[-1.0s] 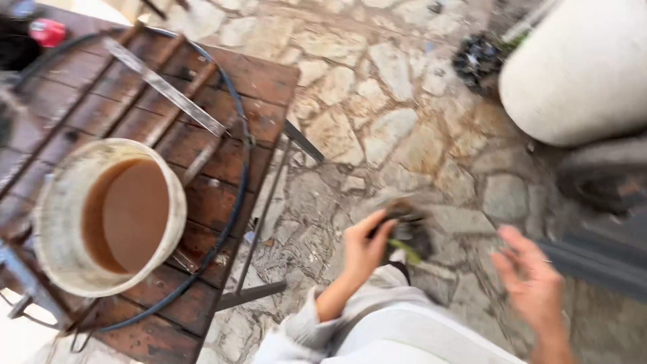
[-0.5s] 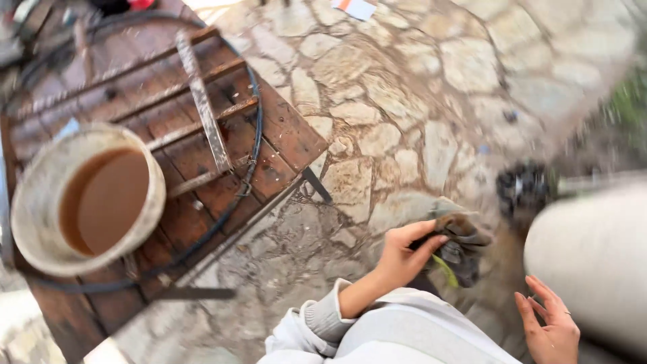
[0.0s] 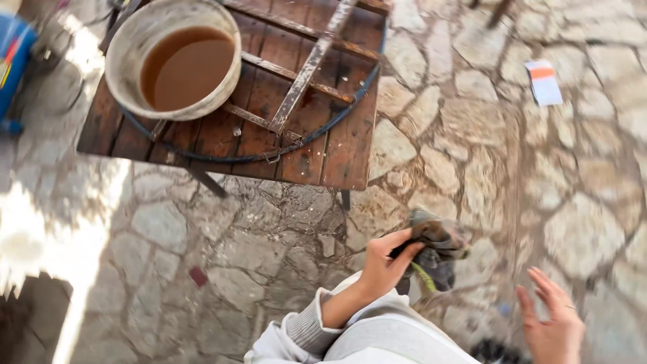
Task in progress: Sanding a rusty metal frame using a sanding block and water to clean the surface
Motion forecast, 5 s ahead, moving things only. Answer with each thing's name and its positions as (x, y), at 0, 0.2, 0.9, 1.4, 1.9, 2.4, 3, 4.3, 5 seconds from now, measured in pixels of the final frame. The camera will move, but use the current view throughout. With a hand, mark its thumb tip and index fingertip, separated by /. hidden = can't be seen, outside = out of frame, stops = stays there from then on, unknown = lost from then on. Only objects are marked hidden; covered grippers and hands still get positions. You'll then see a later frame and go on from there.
dirty grey rag with green trim: (435, 248) (447, 189) (446, 29) (365, 87) (349, 92) stops
grey-blue sanding block: hidden hidden outside outside outside outside outside (208, 13) (297, 10)
left hand: (422, 245)/(425, 233) (444, 185)/(441, 176) (448, 32)/(439, 25) (369, 99)/(356, 110) (336, 81)/(321, 96) (345, 87)/(333, 106) stops
right hand: (525, 291)/(535, 273) (530, 220)/(533, 200) (515, 25)/(506, 16) outside outside outside outside outside (323, 21)/(300, 23)

